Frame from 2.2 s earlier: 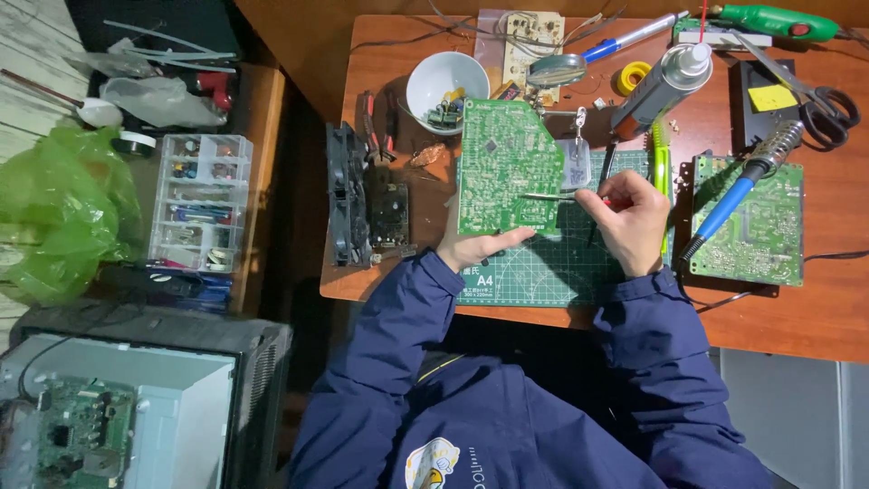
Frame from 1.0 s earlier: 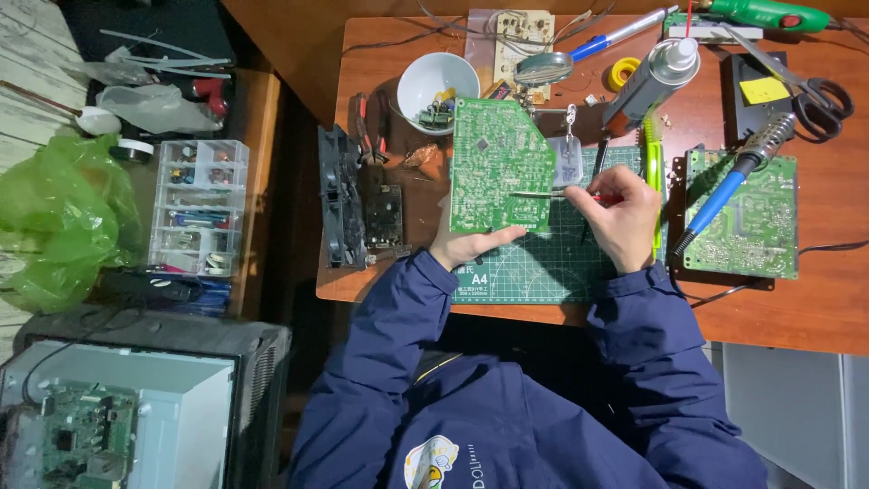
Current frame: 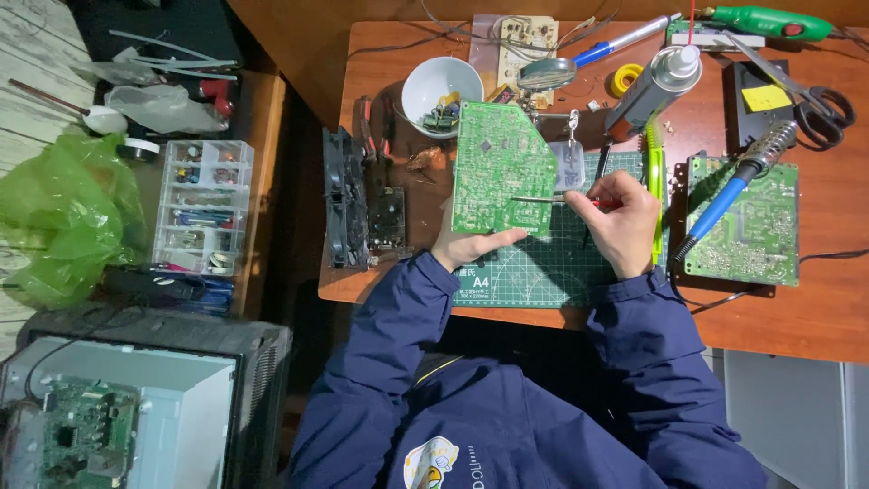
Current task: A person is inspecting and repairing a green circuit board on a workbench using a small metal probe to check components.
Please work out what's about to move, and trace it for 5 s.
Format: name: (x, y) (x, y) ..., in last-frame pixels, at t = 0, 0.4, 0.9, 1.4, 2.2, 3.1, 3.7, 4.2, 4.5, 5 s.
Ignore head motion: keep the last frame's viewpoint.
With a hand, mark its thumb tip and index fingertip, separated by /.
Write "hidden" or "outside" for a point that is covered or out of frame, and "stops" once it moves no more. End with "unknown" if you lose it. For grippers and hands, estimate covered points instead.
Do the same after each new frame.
left hand: (523, 233)/(509, 196) (518, 231)/(506, 194) (521, 235)/(508, 194) (519, 231)/(504, 193) (522, 235)/(503, 192) (521, 236)/(496, 184) (521, 238)/(495, 182) (517, 239)/(503, 198) (516, 238)/(500, 190) (519, 231)/(499, 185)

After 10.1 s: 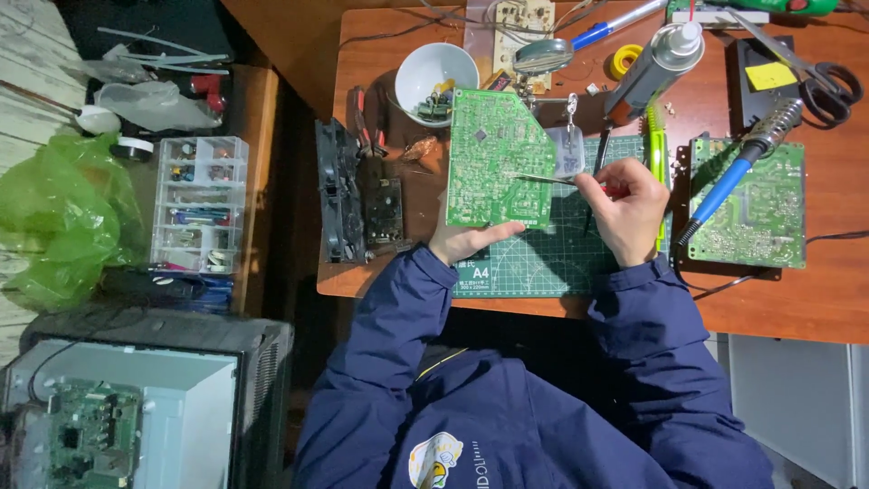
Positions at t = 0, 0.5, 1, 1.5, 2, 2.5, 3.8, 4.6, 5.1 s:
green circuit board with angled corner: (498, 162) (504, 164) (512, 167) (517, 175) (519, 172) (521, 165) (481, 157) stops
small metal probe with red handle: (572, 183) (567, 184) (600, 190) (586, 197) (589, 195) (612, 183) (541, 200) (547, 192) (545, 190)
left hand: (519, 225)/(504, 185) (524, 231)/(510, 187) (521, 232)/(509, 189) (528, 232)/(514, 185) (531, 239)/(517, 186) (505, 221)/(499, 170) (523, 235)/(506, 211) stops
right hand: (576, 170)/(596, 183) (575, 173)/(593, 186) (572, 181)/(582, 187) (558, 189)/(566, 192) (561, 189)/(569, 191) (574, 182)/(571, 188) (551, 200)/(571, 217) (557, 193)/(569, 198) (557, 189)/(565, 198)

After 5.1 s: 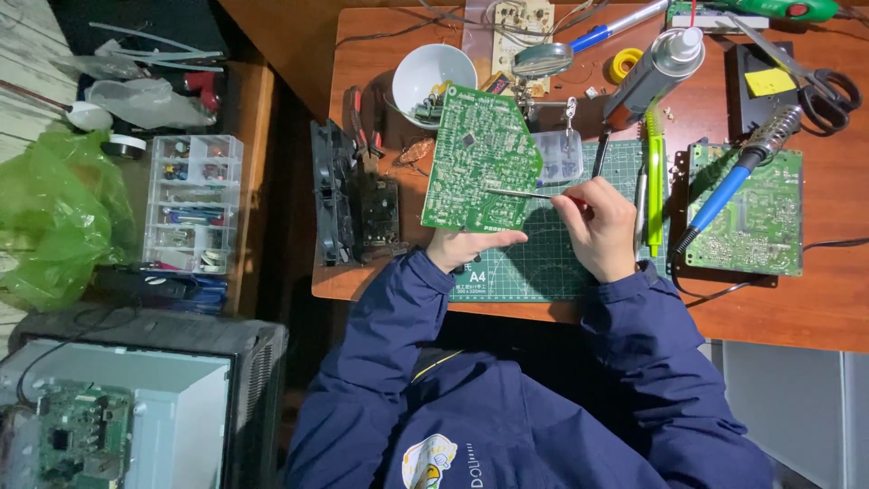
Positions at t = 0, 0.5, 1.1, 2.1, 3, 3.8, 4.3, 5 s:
green circuit board with angled corner: (481, 162) (481, 163) (482, 163) (486, 161) (489, 166) (493, 166) (492, 168) (498, 174)
left hand: (517, 237)/(510, 213) (513, 236)/(511, 212) (513, 234)/(514, 211) (506, 232)/(517, 211) (502, 233)/(520, 216) (502, 234)/(526, 220) (502, 236)/(530, 225) (510, 251)/(531, 233)
right hand: (556, 195)/(563, 204) (553, 194)/(563, 203) (555, 193)/(564, 203) (554, 193)/(563, 205) (559, 196)/(578, 215) stops

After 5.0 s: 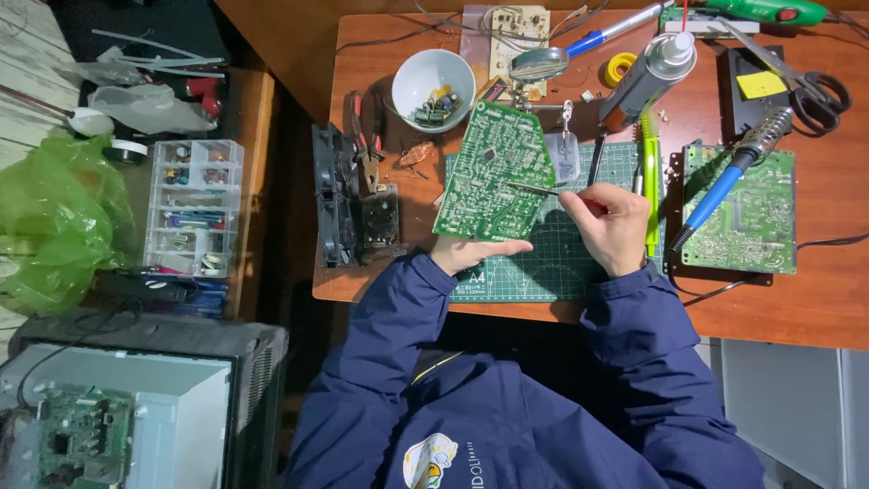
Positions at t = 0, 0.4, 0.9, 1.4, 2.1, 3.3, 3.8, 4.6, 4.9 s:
small metal probe with red handle: (557, 193) (559, 193) (561, 190) (561, 190) (556, 192) (556, 190) (556, 192) (590, 190) (620, 178)
left hand: (508, 252)/(529, 234) (509, 253)/(534, 238) (508, 236)/(528, 223) (514, 233)/(519, 200) (528, 241)/(504, 197) (508, 247)/(504, 200) (497, 243)/(504, 196) (478, 231)/(504, 191) (472, 225)/(505, 191)
right hand: (563, 192)/(575, 211) (563, 190)/(576, 207) (566, 188)/(573, 198) (563, 189)/(574, 197) (564, 190)/(572, 197) (561, 190)/(573, 199) (560, 191)/(572, 199) (580, 188)/(583, 201) (604, 175)/(583, 201)

